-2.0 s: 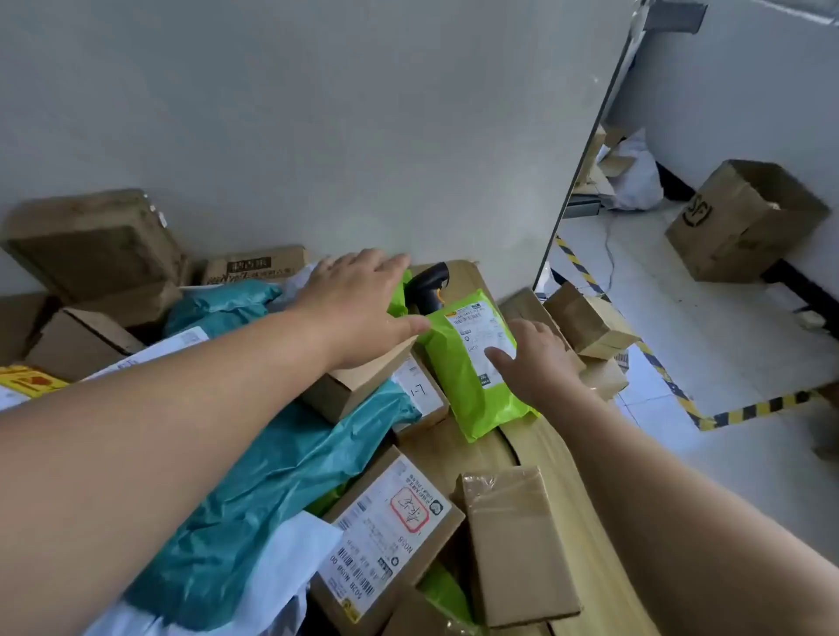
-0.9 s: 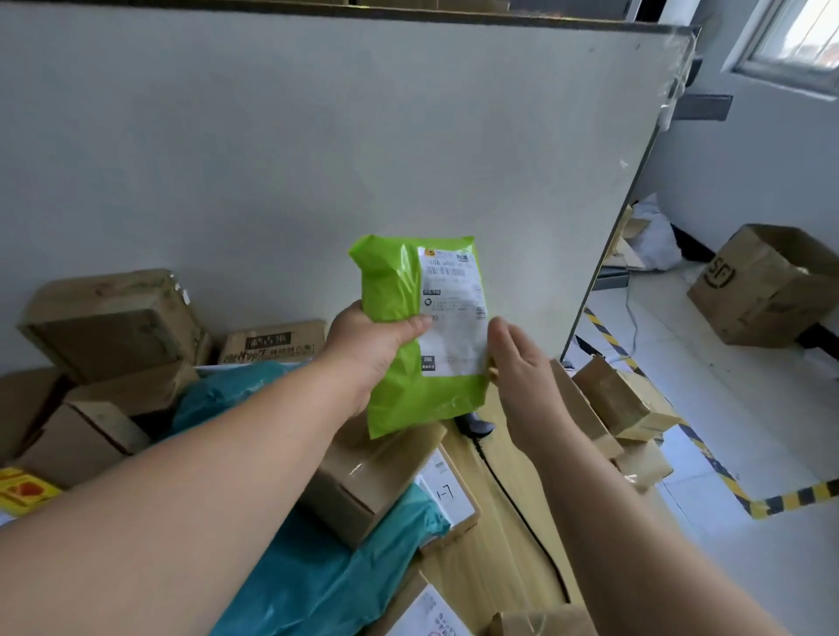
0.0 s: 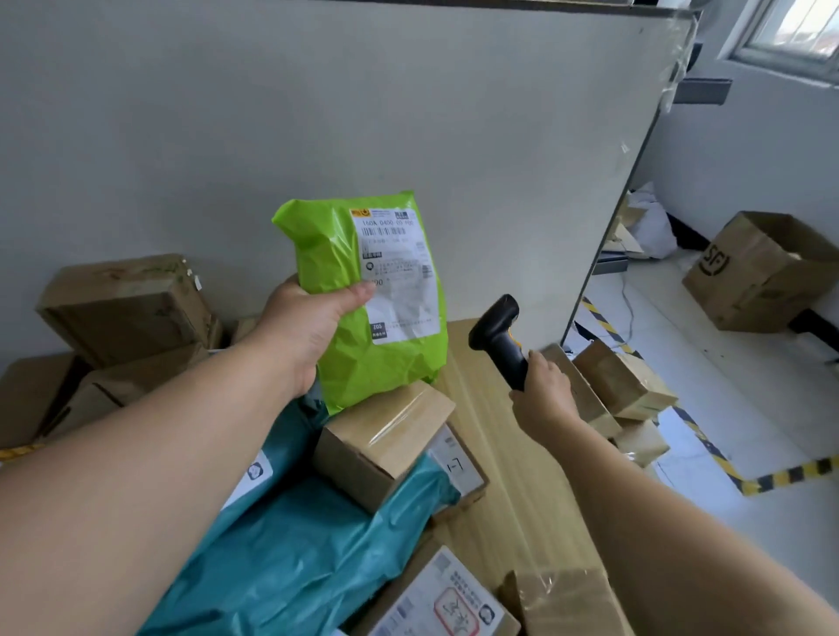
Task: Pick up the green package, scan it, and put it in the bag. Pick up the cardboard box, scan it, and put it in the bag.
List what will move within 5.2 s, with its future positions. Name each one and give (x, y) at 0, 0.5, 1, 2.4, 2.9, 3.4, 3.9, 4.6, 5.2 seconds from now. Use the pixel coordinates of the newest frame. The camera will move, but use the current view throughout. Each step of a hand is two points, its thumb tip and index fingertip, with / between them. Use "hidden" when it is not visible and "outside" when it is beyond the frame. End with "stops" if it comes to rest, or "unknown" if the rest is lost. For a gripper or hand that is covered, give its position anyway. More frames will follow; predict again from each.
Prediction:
green plastic mailer package: (372, 299) (406, 374) hidden hidden hidden hidden outside outside outside
black handheld barcode scanner: (501, 341) (834, 622) hidden hidden hidden hidden hidden hidden hidden
left hand: (376, 287)/(365, 279) (410, 403)/(394, 368) unknown
right hand: (515, 393)/(527, 368) (728, 589)/(713, 520) unknown

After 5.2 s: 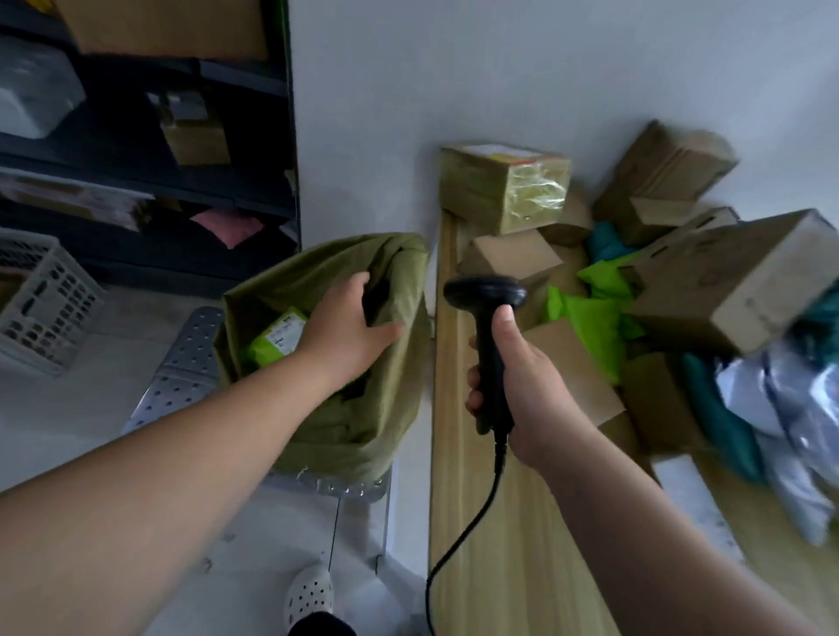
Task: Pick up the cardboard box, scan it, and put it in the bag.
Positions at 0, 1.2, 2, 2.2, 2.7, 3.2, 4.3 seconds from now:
black handheld barcode scanner: (489, 344) (645, 397) (651, 432) (645, 432) (650, 432) (649, 416) (476, 273)
small cardboard box with white label: (572, 374) (536, 424) (554, 421) (548, 423) (545, 444) (563, 428) (296, 267)
left hand: (405, 319)/(365, 267) (492, 442)/(472, 395) (498, 424)/(494, 397) (515, 407)/(488, 390) (546, 418)/(500, 367) (565, 424)/(523, 406) (293, 286)/(199, 220)
right hand: (498, 304)/(466, 347) (616, 404)/(625, 407) (617, 441)/(625, 439) (613, 441)/(622, 438) (620, 437)/(631, 442) (615, 427)/(623, 420) (429, 256)/(437, 281)

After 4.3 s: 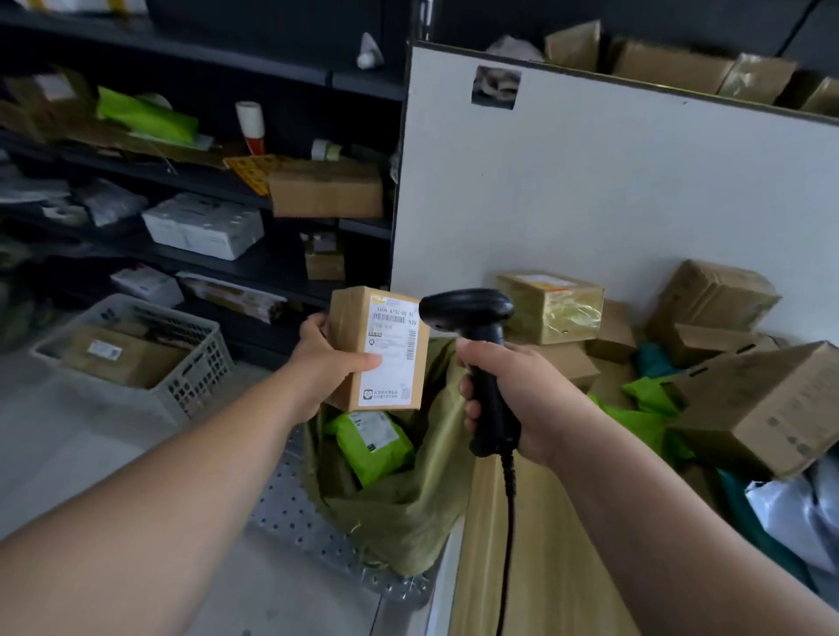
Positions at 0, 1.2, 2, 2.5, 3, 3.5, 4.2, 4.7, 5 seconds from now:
black handheld barcode scanner: (482, 357) (443, 391) (566, 493) outside outside outside outside (655, 541) (506, 412)
small cardboard box with white label: (379, 350) (380, 400) hidden hidden hidden hidden hidden hidden (394, 453)
narrow cardboard box with white label: outside outside outside outside outside outside outside (513, 482) (409, 392)
left hand: (375, 361)/(328, 316) (370, 398)/(343, 372) (466, 444)/(440, 396) outside/(649, 564) (728, 630)/(687, 558) outside/(625, 570) outside (506, 497)/(493, 459) (405, 399)/(400, 377)
right hand: (453, 343)/(459, 360) (422, 378)/(428, 393) (534, 490)/(546, 500) outside outside outside outside (619, 540)/(626, 541) (474, 406)/(488, 416)

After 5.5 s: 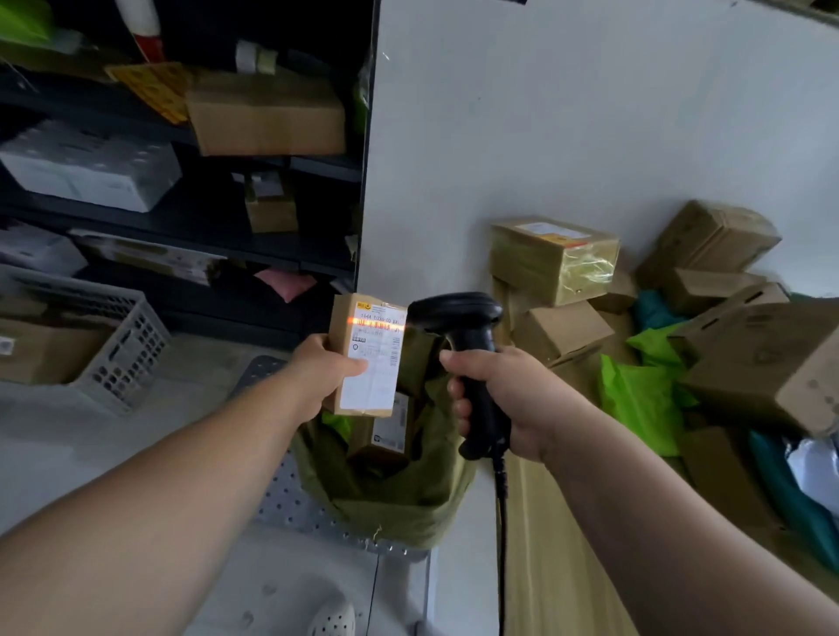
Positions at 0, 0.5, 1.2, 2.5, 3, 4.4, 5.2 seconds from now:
black handheld barcode scanner: (472, 358) (457, 353) (532, 400) (648, 434) (673, 492) outside (689, 448)
narrow cardboard box with white label: (367, 355) (370, 364) (384, 426) stops
small cardboard box with white label: (561, 333) (561, 333) (561, 333) (591, 388) (604, 457) outside (510, 393)
left hand: (363, 365)/(357, 347) (367, 369)/(359, 350) (427, 355)/(390, 332) (583, 384)/(550, 378) (609, 507)/(554, 413) (747, 628)/(724, 625) (504, 402)/(482, 368)
right hand: (437, 361)/(445, 366) (426, 351)/(433, 359) (504, 397)/(515, 408) (619, 425)/(624, 430) (641, 477)/(646, 482) outside (649, 438)/(648, 444)

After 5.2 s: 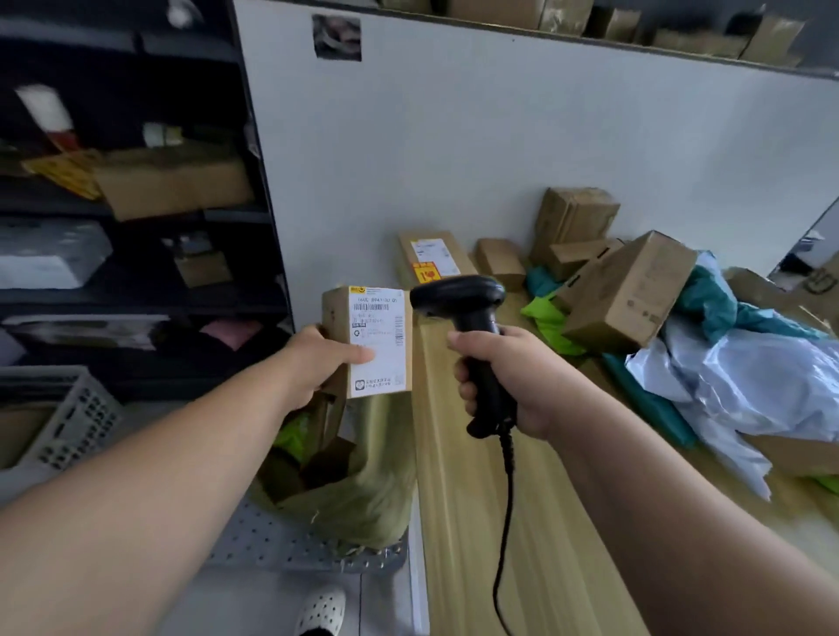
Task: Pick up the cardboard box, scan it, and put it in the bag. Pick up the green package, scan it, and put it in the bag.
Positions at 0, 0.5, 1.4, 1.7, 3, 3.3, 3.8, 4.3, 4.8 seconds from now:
black handheld barcode scanner: (477, 341) (383, 294) (384, 326) (403, 340) (600, 453) (620, 453) (590, 494) (613, 531) (625, 540)
small cardboard box with white label: (368, 342) (308, 317) (316, 361) (319, 380) hidden (313, 404) stops
green plastic mailer package: (534, 372) (534, 372) (534, 372) (534, 372) (533, 398) (534, 407) (497, 470) (496, 485) (504, 534)
left hand: (371, 355)/(358, 335) (315, 335)/(299, 318) (320, 373)/(308, 367) (333, 370)/(327, 369) (501, 400)/(522, 389) (505, 399)/(513, 401) (477, 439)/(451, 432) (508, 472)/(543, 437) (501, 502)/(489, 499)
right hand: (447, 339)/(453, 346) (356, 298)/(365, 305) (360, 325)/(370, 335) (382, 339)/(392, 347) (572, 444)/(576, 452) (587, 447)/(596, 458) (561, 489)/(569, 500) (585, 526)/(594, 541) (597, 531)/(608, 543)

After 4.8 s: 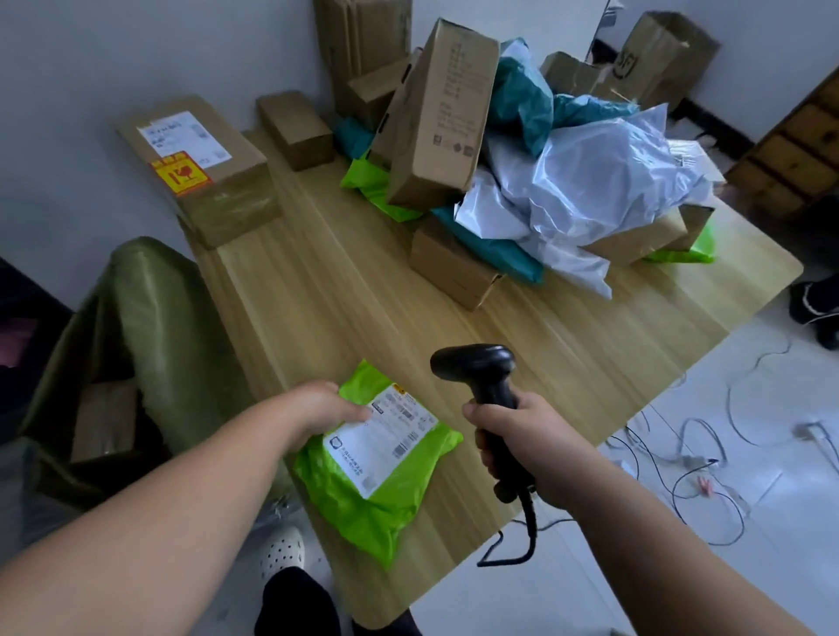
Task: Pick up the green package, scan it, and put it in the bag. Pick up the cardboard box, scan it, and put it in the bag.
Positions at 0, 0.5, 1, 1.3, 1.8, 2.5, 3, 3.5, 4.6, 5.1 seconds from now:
black handheld barcode scanner: (490, 407) (449, 315) (425, 282) (418, 272) (369, 265) (133, 303) (155, 273) (234, 131) (339, 244) (425, 320)
green plastic mailer package: (375, 456) (320, 326) (281, 307) (279, 303) (208, 286) (19, 400) (92, 397) (101, 404) stops
taped cardboard box with fragile sticker: (198, 169) (198, 169) (198, 169) (198, 169) (198, 169) (198, 169) (198, 169) (198, 169) (251, 201) (261, 279)
left hand: (370, 417)/(360, 417) (301, 321)/(291, 311) (263, 304)/(256, 285) (261, 299)/(252, 283) (189, 283)/(180, 263) (5, 401)/(2, 393) (86, 370)/(83, 384) (145, 164)/(142, 180) (224, 237)/(205, 230) (246, 357)/(161, 284)
right hand: (463, 411)/(475, 417) (406, 321)/(425, 331) (374, 289)/(396, 299) (364, 280)/(389, 293) (316, 266)/(342, 280) (81, 316)/(118, 321) (122, 285)/(147, 290) (218, 151)/(219, 143) (293, 257)/(307, 250) (353, 334)/(381, 345)

